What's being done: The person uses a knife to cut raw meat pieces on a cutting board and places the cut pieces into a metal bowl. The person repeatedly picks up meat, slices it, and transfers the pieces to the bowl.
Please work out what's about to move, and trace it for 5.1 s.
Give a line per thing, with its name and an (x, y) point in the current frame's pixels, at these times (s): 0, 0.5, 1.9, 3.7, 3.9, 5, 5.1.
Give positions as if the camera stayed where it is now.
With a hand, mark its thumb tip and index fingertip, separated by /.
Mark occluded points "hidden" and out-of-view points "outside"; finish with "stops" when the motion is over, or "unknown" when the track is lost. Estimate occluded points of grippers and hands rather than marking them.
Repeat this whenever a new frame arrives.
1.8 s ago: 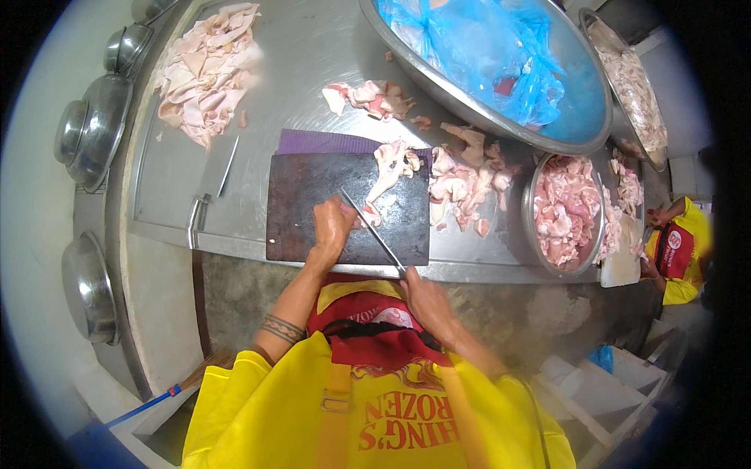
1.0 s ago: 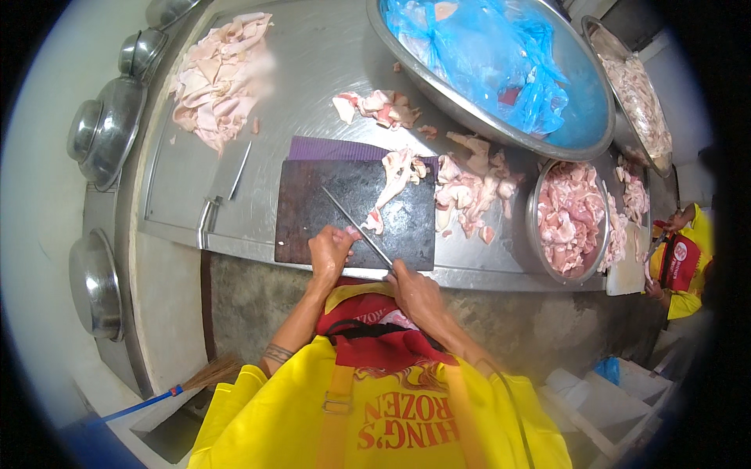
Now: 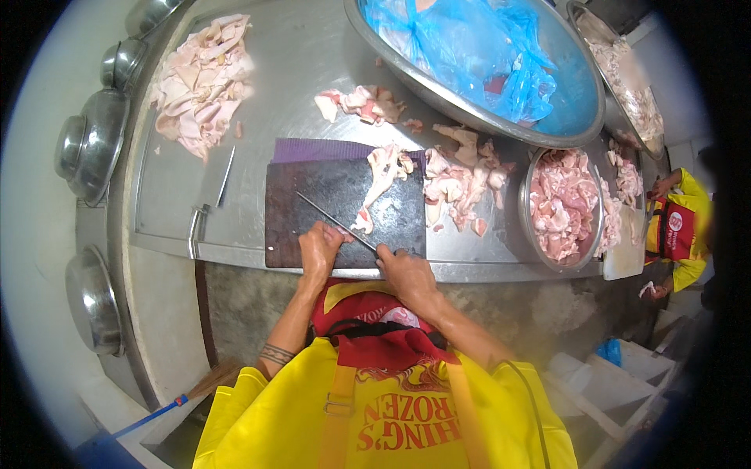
long kitchen knife: (350, 232) (399, 263) (392, 258) (427, 234) (430, 224) (431, 232) (431, 231)
small pink meat piece: (345, 236) (296, 202) hidden hidden hidden hidden hidden
long meat strip with pale skin: (380, 177) (380, 177) (359, 164) (413, 146) (376, 169) (407, 182) (406, 186)
left hand: (336, 230)/(333, 237) (290, 199)/(292, 202) (357, 150)/(360, 147) (397, 160)/(412, 136) (363, 183)/(379, 153) (398, 182)/(404, 185) (393, 186)/(398, 190)
right hand: (382, 263)/(387, 256) (428, 296)/(433, 284) (422, 282)/(423, 270) (434, 262)/(440, 253) (443, 263)/(449, 252) stops

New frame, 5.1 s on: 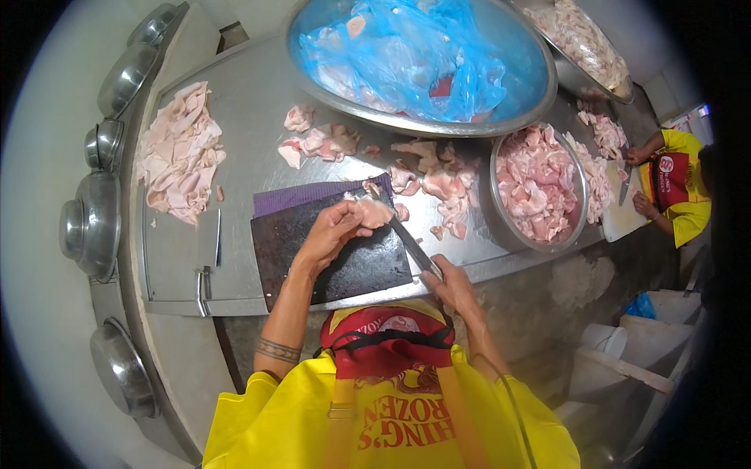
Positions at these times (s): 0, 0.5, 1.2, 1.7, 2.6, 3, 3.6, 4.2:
long kitchen knife: (412, 246) (393, 262) (383, 260) (401, 245) (403, 275) (407, 278) (405, 275) (397, 271)
long meat strip with pale skin: (367, 213) (323, 252) (322, 249) (322, 249) (321, 253) (323, 251) stops
trimmed pink meat chunk: hidden hidden hidden hidden (366, 246) (371, 251) (363, 248) (433, 202)
left hand: (359, 216)/(365, 217) (355, 247)/(342, 246) (342, 242)/(336, 243) (358, 244)/(353, 244) (349, 236)/(346, 239) (364, 249)/(354, 243) (354, 246)/(347, 242) (426, 203)/(426, 182)
right hand: (426, 275)/(432, 265) (416, 294)/(422, 284) (417, 294)/(418, 286) (421, 282)/(427, 272) (435, 310)/(440, 307) (438, 314)/(443, 308) (436, 313)/(440, 306) (415, 301)/(420, 288)

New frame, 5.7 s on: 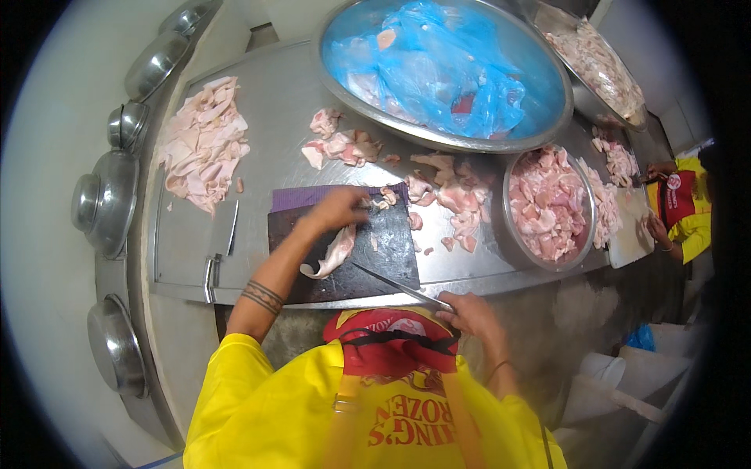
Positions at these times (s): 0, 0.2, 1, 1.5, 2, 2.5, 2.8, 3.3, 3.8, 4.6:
long kitchen knife: (404, 288) (396, 290) (417, 240) (418, 247) (401, 242) (404, 250) (392, 276) (365, 283) (362, 277) (371, 289)
long meat strip with pale skin: (337, 250) (337, 248) (338, 240) (370, 242) (367, 251) (372, 255) stops
left hand: (362, 217)/(367, 200) (375, 240)/(379, 228) (343, 239)/(347, 242) (364, 256)/(350, 239) (352, 268)/(355, 275) (356, 276)/(359, 288) (357, 278)/(359, 289) (357, 278)/(361, 289) (354, 296)/(352, 300) (345, 280)/(340, 281)
right hand: (439, 316)/(441, 303) (431, 317)/(432, 303) (432, 274)/(439, 265) (434, 283)/(440, 278) (415, 277)/(424, 269) (410, 292)/(422, 284) (397, 312)/(416, 320) (377, 316)/(390, 328) (371, 305)/(390, 319) (382, 319)/(404, 332)

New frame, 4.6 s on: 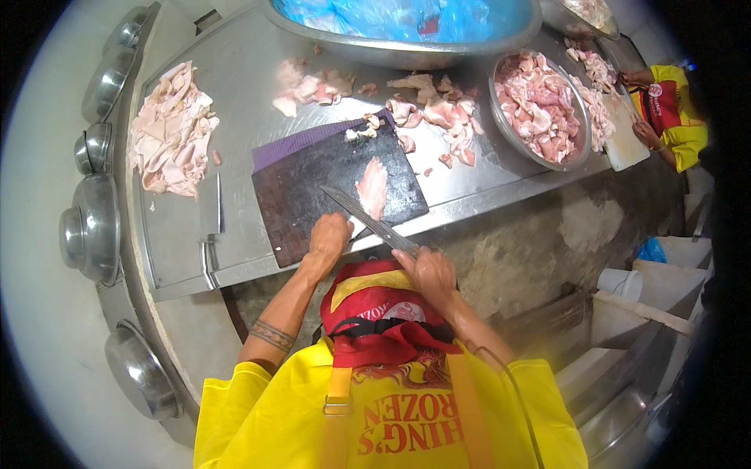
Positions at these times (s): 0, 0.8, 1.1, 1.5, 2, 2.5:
long kitchen knife: (377, 226) (371, 218) (372, 225) (362, 216) (375, 219) (371, 220)
left hand: (348, 225)/(342, 228) (352, 224)/(349, 224) (329, 222)/(325, 225) (350, 246)/(347, 248) (342, 246)/(342, 232) (365, 226)/(345, 219)
right hand: (397, 255)/(422, 265) (390, 243)/(414, 258) (395, 260)/(421, 262) (381, 240)/(408, 249) (408, 245)/(425, 276) (400, 248)/(417, 268)

